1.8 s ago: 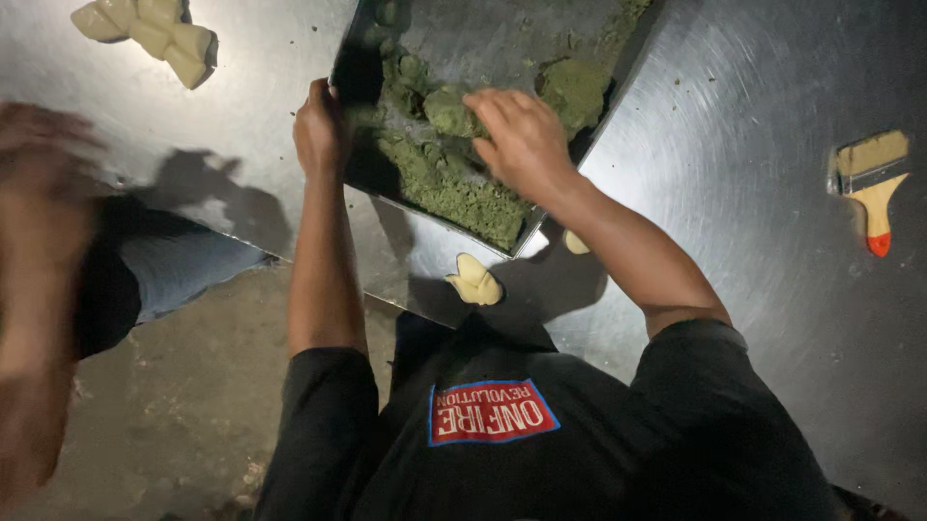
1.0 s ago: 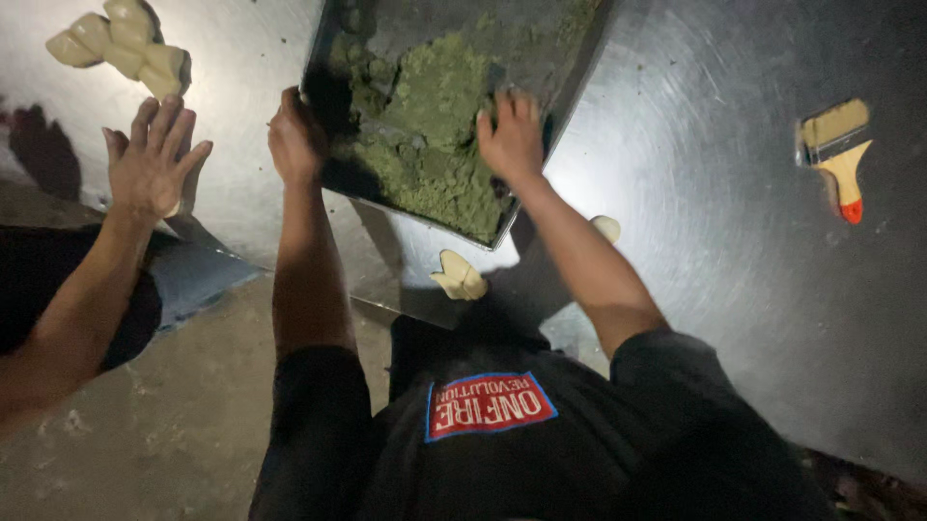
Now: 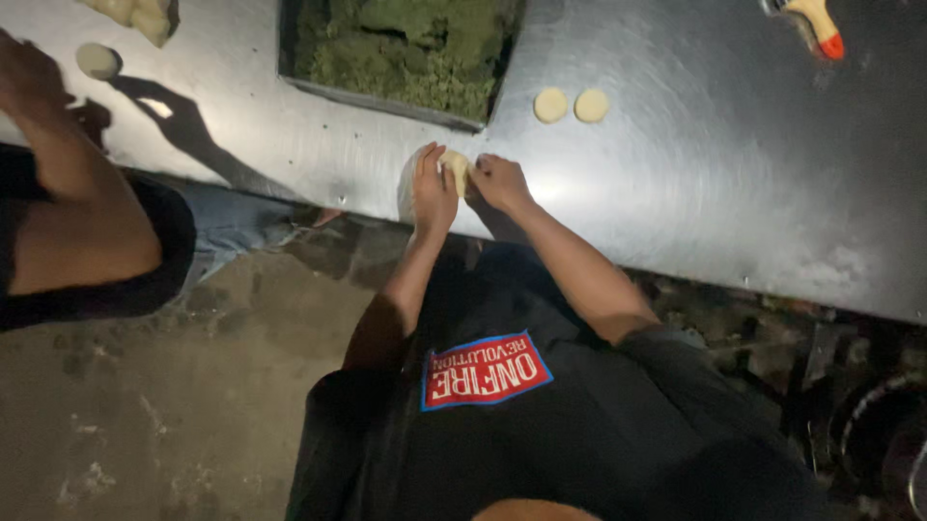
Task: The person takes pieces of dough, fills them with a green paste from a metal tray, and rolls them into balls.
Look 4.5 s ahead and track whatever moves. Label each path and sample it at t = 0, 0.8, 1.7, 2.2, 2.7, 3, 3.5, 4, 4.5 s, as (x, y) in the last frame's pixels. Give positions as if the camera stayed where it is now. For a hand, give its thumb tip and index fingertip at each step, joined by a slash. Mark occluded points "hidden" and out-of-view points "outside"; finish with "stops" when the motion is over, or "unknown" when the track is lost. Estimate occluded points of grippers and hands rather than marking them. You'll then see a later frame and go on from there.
pale dough piece: (455, 172) (511, 187) (365, 222) (366, 234) (381, 177) (399, 119) (424, 133) (427, 152) (393, 133)
green paste lump: hidden hidden hidden hidden (426, 119) (428, 124) (430, 135) (433, 153) hidden
left hand: (446, 164)/(441, 146) (491, 155)/(505, 173) (348, 220)/(363, 205) (347, 235)/(362, 220) (356, 171)/(381, 160) (384, 122)/(410, 112) (409, 135)/(416, 114) (417, 154)/(431, 134) (397, 201)/(375, 126)
right hand: (475, 162)/(479, 164) (510, 189)/(523, 180) (442, 139)/(429, 121) (463, 111)/(462, 106) (429, 115)/(425, 108) (415, 140)/(403, 124) (454, 123)/(453, 116) (439, 178)/(432, 170) (422, 168)/(424, 148)

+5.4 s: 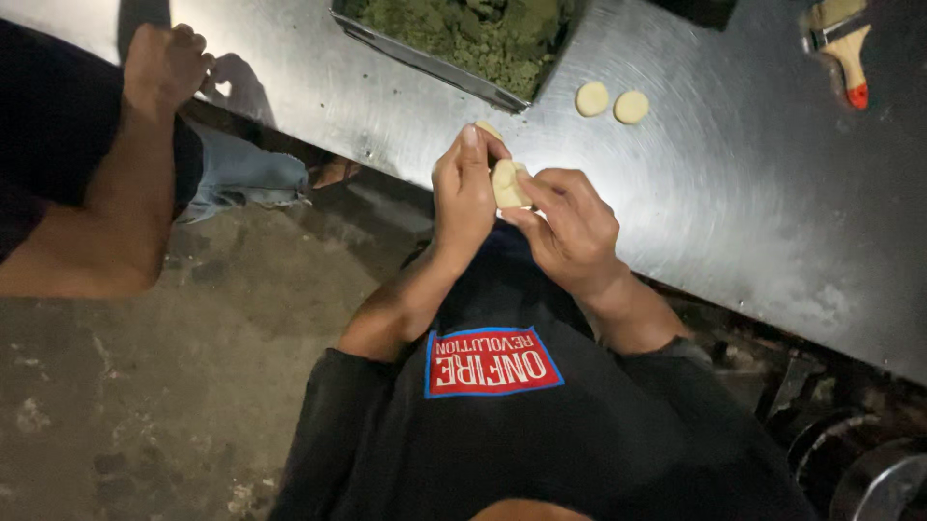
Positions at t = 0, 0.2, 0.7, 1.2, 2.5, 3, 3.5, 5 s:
pale dough piece: (510, 185) (526, 216) hidden hidden hidden outside hidden hidden
pale dough piece: (488, 130) (488, 130) (488, 130) (488, 130) (488, 130) (488, 130) (488, 130) (488, 110)
round dough disc: (592, 98) (592, 98) (592, 98) (592, 98) hidden outside hidden hidden
left hand: (475, 132)/(504, 160) (497, 151)/(523, 169) (527, 180)/(526, 184) (513, 129)/(513, 122) unknown
right hand: (516, 197)/(528, 181) (534, 234)/(538, 190) (582, 205)/(573, 200) (554, 139)/(577, 106) (680, 60)/(686, 43) outside outside (528, 128)/(520, 104)

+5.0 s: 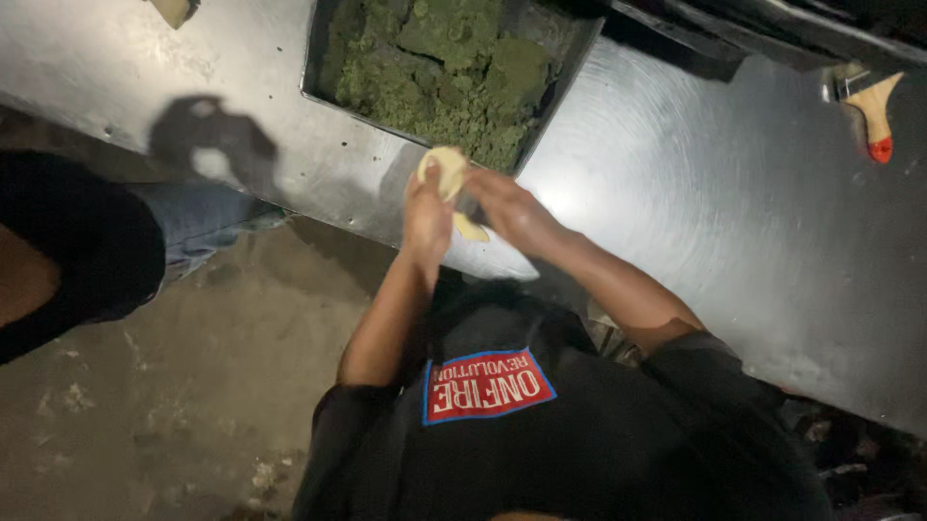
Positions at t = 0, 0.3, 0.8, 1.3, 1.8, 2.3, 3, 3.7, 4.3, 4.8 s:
pale dough piece: (443, 172) (399, 202) (418, 185) (459, 133) (433, 155) (480, 116) (480, 159) (527, 189) (494, 243) (520, 222)
green paste lump: hidden hidden (511, 113) (462, 135) (435, 159) hidden hidden hidden hidden hidden
left hand: (428, 162)/(445, 152) (386, 191)/(397, 180) (401, 172)/(418, 162) (446, 122)/(458, 105) (418, 144)/(431, 131) (473, 117)/(483, 100) (461, 147)/(495, 128) (493, 216)/(485, 165) (466, 195)/(482, 192) (504, 159)/(541, 181)
right hand: (488, 186)/(479, 163) (515, 109)/(517, 91) (517, 112)/(512, 110) (509, 148)/(490, 126) (520, 89)/(525, 81) (496, 143)/(480, 132) (487, 186)/(478, 178) (527, 205)/(535, 182) (502, 254)/(509, 234) (540, 244)/(528, 221)

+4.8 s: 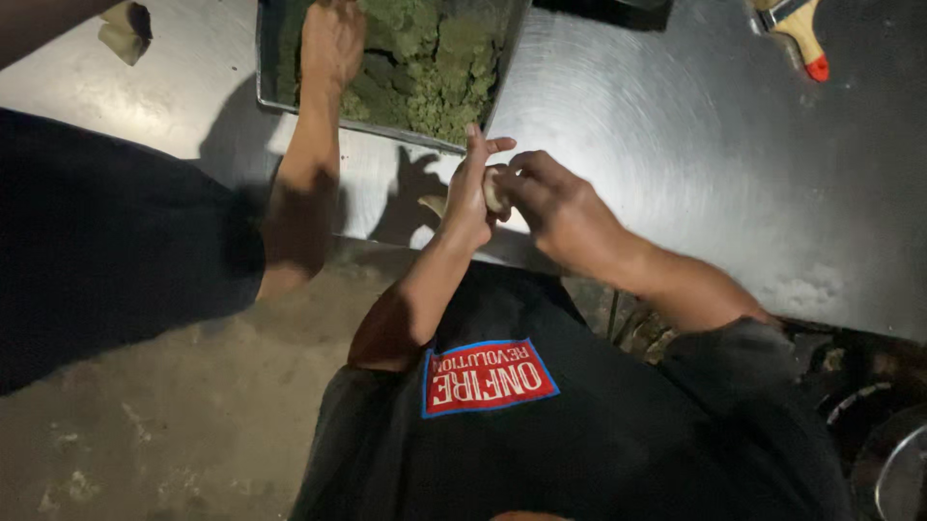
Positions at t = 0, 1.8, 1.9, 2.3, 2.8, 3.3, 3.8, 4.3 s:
pale dough piece: (433, 204) (525, 192) (519, 184) (460, 158) (444, 122) (406, 169) (438, 123) (471, 113)
left hand: (471, 131)/(513, 148) (524, 203)/(523, 163) (518, 199)/(520, 149) (434, 155)/(444, 143) (406, 132)/(436, 124) (385, 163)/(396, 157) (411, 116)/(433, 110) (461, 109)/(467, 96)

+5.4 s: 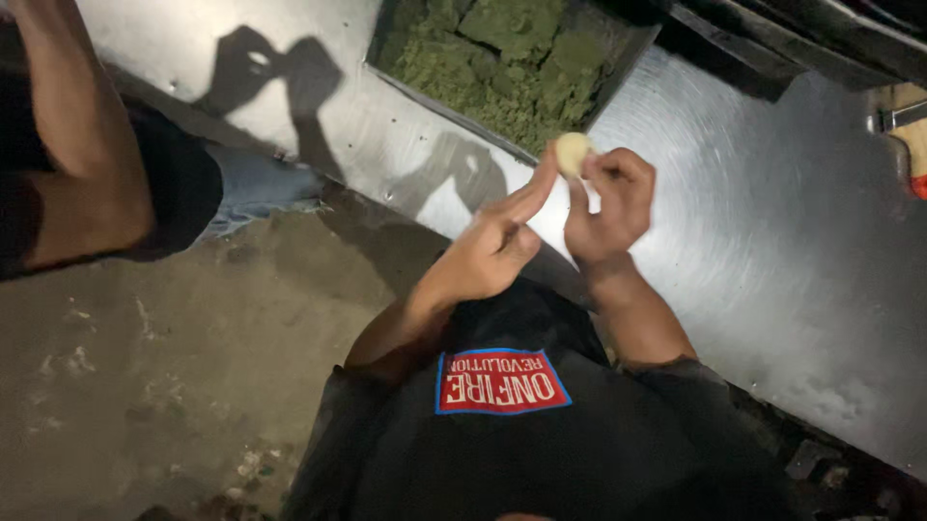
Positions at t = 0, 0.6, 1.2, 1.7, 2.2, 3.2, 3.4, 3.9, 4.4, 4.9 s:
pale dough piece: (572, 152) (520, 223) (597, 225) (632, 205) (624, 213) outside outside outside outside outside
pale dough piece: hidden hidden hidden hidden hidden outside outside outside outside (517, 197)
left hand: (547, 223)/(542, 154) (498, 179)/(515, 193) (570, 178)/(592, 213) (537, 211)/(531, 203) (499, 186)/(491, 170) outside outside outside outside (492, 192)/(498, 168)
right hand: (570, 165)/(583, 148) (531, 210)/(544, 199) (589, 246)/(597, 214) (635, 193)/(637, 192) (598, 170)/(613, 143) unknown

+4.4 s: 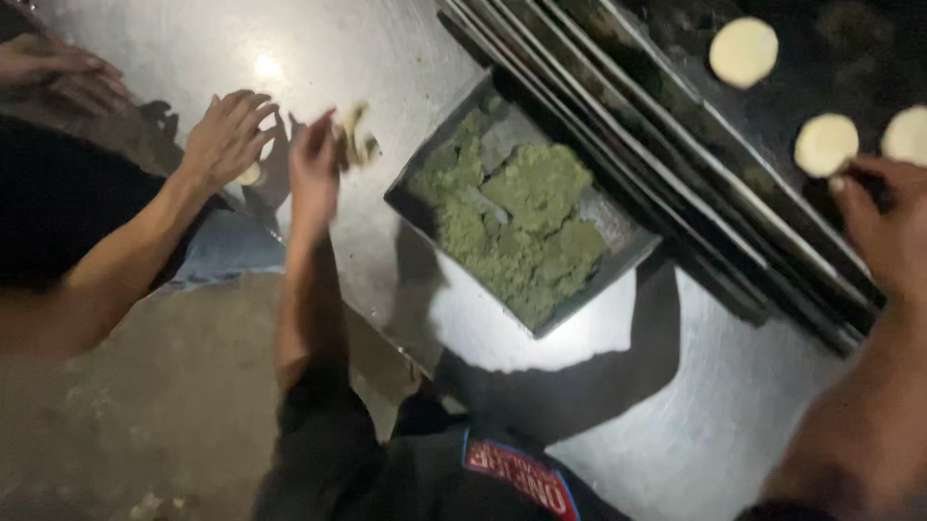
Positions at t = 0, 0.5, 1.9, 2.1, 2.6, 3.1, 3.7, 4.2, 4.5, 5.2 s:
pale dough piece: (826, 145) outside hidden hidden hidden hidden hidden hidden hidden hidden
pale dough piece: (355, 133) (521, 403) (527, 383) (478, 364) (446, 365) (524, 345) (543, 357) (540, 362) (527, 350) (547, 378)
left hand: (337, 141)/(332, 126) (500, 392)/(510, 366) (487, 362)/(508, 364) (476, 354)/(489, 346) (441, 359)/(450, 342) (503, 327)/(532, 327) (534, 348)/(547, 334) (535, 355)/(551, 344) (525, 345)/(542, 332) (547, 403)/(520, 341)
right hand: (850, 187)/(861, 180) (498, 424)/(516, 370) (520, 420)/(530, 405) (521, 392)/(518, 365) (578, 309)/(575, 302) (558, 360)/(559, 345) (569, 351)/(569, 332) (554, 372)/(554, 359) (538, 364)/(542, 354) (548, 387)/(558, 383)

